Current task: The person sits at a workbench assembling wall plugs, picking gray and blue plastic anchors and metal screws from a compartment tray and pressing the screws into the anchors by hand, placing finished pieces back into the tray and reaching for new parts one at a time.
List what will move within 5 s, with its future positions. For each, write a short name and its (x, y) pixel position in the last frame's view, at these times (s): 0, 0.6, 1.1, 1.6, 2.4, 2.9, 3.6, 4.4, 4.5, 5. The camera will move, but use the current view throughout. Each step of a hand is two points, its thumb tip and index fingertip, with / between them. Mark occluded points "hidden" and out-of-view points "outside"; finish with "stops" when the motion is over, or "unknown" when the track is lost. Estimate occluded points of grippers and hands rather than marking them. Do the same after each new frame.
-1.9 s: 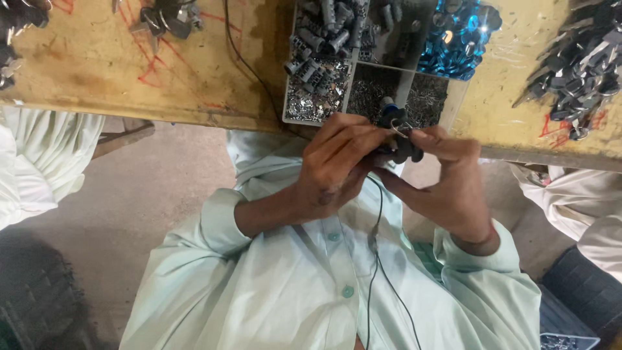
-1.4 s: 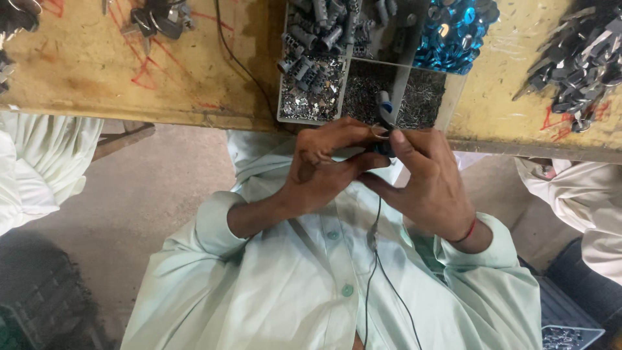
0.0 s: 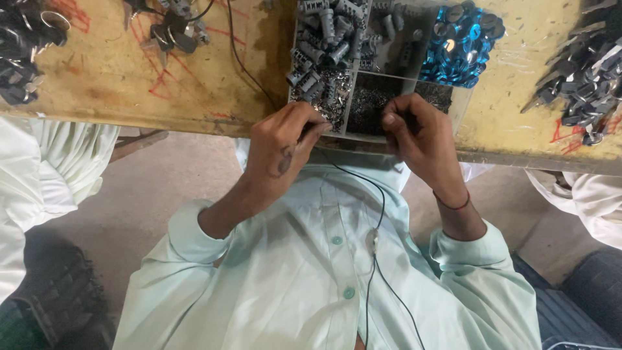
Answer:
left hand: (325, 126)/(319, 117) (324, 120)/(320, 113) (319, 125)/(317, 119) (321, 124)/(328, 112) (380, 137)/(385, 124) (369, 133)/(377, 123) (374, 143)/(376, 132) (383, 136)/(389, 130) (380, 143)/(387, 138) (383, 153)/(387, 146)
right hand: (389, 117)/(389, 119) (390, 115)/(391, 114) (392, 113)/(395, 110) (396, 113)/(395, 118) (393, 127)/(376, 131) (386, 132)/(388, 127) (388, 141)/(398, 127) (396, 139)/(404, 134) (393, 149)/(400, 148) (399, 153)/(403, 150)

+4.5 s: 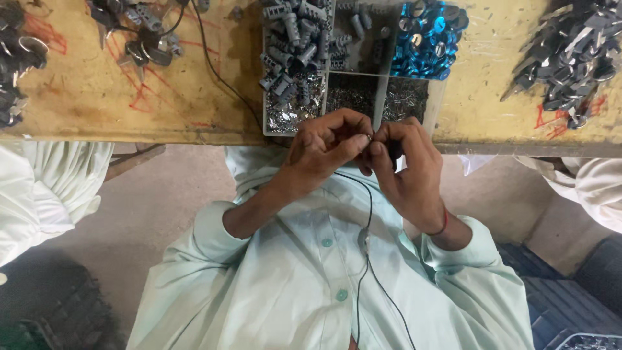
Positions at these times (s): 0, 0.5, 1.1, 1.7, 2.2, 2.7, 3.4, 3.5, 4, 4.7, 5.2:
gray lock cylinder: hidden hidden hidden hidden (401, 139) (383, 149) (384, 159) (384, 160) (383, 150) (384, 145) (374, 152)
blue metal cap: hidden hidden hidden hidden hidden hidden hidden hidden hidden (452, 33) (378, 153)
left hand: (361, 138)/(368, 133) (362, 148)/(367, 140) (358, 164)/(361, 155) (365, 150)/(369, 147) (373, 153)/(376, 150) (371, 153)/(364, 153) (371, 163)/(360, 161) (372, 161)/(360, 162) (380, 162)/(375, 136) (371, 154)/(377, 148) (363, 164)/(375, 147)
right hand: (376, 143)/(382, 142) (381, 147)/(385, 144) (367, 162)/(375, 155) (380, 34)/(381, 21) (394, 143)/(384, 125) (394, 146)/(383, 138) (389, 155)/(383, 143) (388, 156)/(382, 144) (375, 152)/(385, 130) (448, 36)/(466, 31) (387, 156)/(398, 135)

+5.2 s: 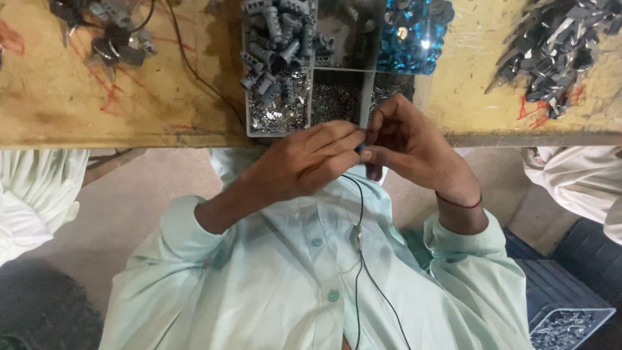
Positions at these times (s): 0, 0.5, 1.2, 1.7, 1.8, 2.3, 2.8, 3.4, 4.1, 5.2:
gray lock cylinder: (358, 149) (360, 172) (358, 148) (356, 153) (353, 163) hidden hidden (469, 72) stops
blue metal cap: (362, 149) (364, 174) (363, 149) (360, 154) (357, 164) hidden hidden (466, 88) stops
black-headed keys on ring: hidden hidden (560, 86) (378, 157) (373, 164) (357, 187) (505, 88) (462, 108) stops
left hand: (347, 162)/(358, 145) (363, 182)/(373, 163) (359, 155)/(373, 135) (345, 158)/(363, 141) (347, 169)/(361, 153) (358, 196)/(360, 179) (346, 153)/(344, 122) (281, 105)/(273, 102) (334, 123)/(341, 115) (344, 118)/(350, 107)
right hand: (370, 152)/(381, 132) (481, 72)/(477, 63) (557, 71)/(536, 72) (392, 157)/(383, 125) (391, 166)/(377, 132) (388, 192)/(368, 165) (492, 103)/(525, 75) (347, 111)/(349, 97) (355, 103)/(356, 94) (366, 116)/(353, 116)

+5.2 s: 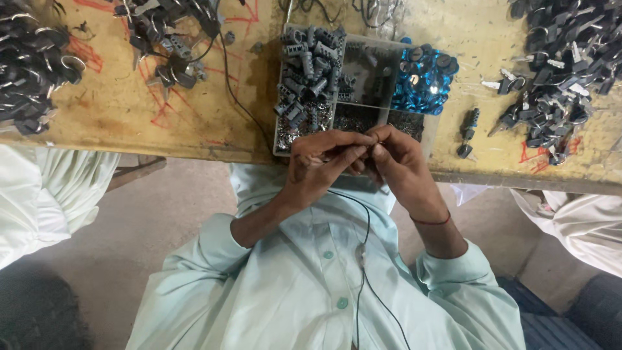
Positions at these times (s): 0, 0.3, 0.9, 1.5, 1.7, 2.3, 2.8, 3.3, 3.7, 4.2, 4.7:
left hand: (358, 149)/(364, 139) (361, 155)/(371, 142) (355, 161)/(359, 155) (363, 162)/(364, 158) (364, 164)/(363, 160) (361, 168)/(364, 161) (361, 166)/(361, 160) (360, 157)/(366, 156) (357, 159)/(362, 152) (361, 164)/(365, 157) (354, 173)/(359, 172)
right hand: (378, 148)/(367, 148) (383, 152)/(369, 152) (389, 149)/(394, 140) (395, 151)/(403, 143) (406, 135)/(416, 131) (418, 141)/(416, 126) (389, 139)/(389, 142) (375, 164)/(382, 157) (373, 165)/(381, 161) (375, 166)/(381, 162) (374, 175)/(369, 173)

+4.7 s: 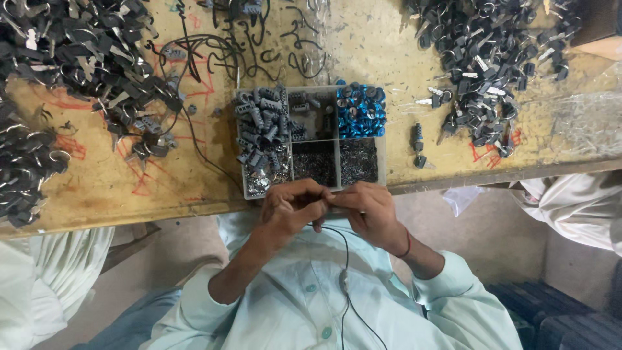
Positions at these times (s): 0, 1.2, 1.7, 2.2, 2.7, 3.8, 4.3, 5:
blue metal cap: hidden hidden hidden hidden hidden (368, 167) (351, 191) hidden
left hand: (324, 203)/(330, 202) (329, 191)/(333, 187) (326, 195)/(326, 194) (325, 197)/(325, 197) (324, 200)/(319, 204) (336, 194)/(340, 186) (337, 209)/(336, 202) (333, 200)/(331, 182)
right hand: (343, 202)/(337, 201) (336, 109)/(337, 103) (337, 192)/(342, 180) (348, 186)/(335, 175) (348, 194)/(333, 186) (367, 169)/(367, 152) (361, 195)/(355, 185) (342, 189)/(349, 179)

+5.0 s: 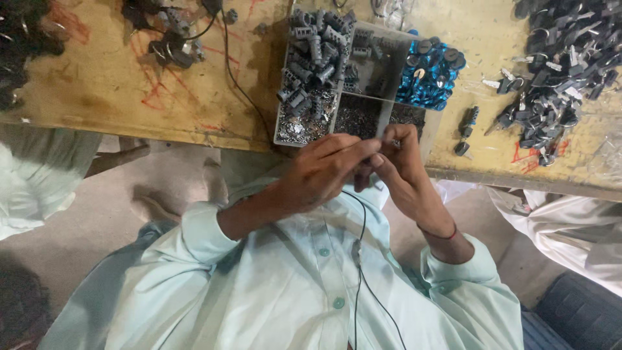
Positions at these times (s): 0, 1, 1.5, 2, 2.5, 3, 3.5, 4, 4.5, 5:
black-headed keys on ring: (462, 149) (462, 149) (466, 154) (390, 162) (366, 164) hidden hidden hidden hidden hidden
gray lock cylinder: (370, 157) (364, 166) (365, 168) (366, 171) hidden hidden hidden hidden hidden hidden
left hand: (367, 166)/(376, 147) (360, 172)/(369, 157) (365, 170)/(375, 157) (353, 174)/(369, 157) (364, 183)/(365, 163) (295, 135)/(299, 123) (317, 116)/(312, 98) (306, 123)/(315, 112) (329, 132)/(324, 122) (362, 137)/(369, 128)
right hand: (377, 156)/(386, 147) (468, 98)/(476, 87) (460, 151)/(474, 147) (385, 169)/(411, 167) (356, 192)/(374, 158) (372, 140)/(380, 133) (367, 113)/(372, 97) (361, 122)/(371, 115) (357, 124)/(363, 115) (382, 143)/(382, 145)

